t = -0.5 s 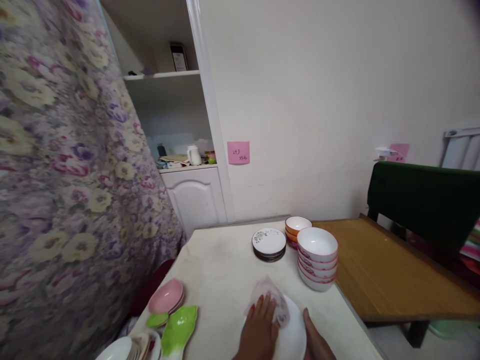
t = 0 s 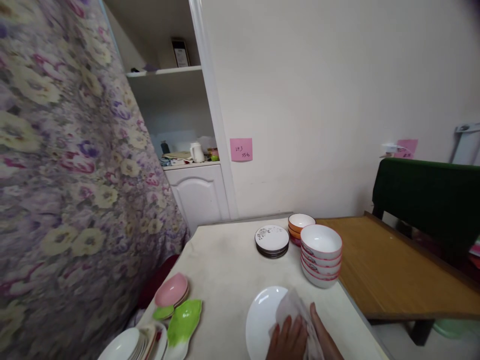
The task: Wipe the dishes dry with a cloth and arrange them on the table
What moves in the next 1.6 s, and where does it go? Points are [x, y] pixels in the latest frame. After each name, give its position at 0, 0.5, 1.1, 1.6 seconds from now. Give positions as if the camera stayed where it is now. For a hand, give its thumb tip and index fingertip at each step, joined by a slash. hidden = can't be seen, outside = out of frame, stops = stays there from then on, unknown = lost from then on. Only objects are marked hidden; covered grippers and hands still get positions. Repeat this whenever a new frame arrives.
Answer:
thin white wiping cloth: [294, 316] [271, 326] [256, 312] [284, 300]
left hand: [305, 348]/[309, 322] outside/[285, 340] [265, 343]/[264, 314] [289, 324]/[288, 297]

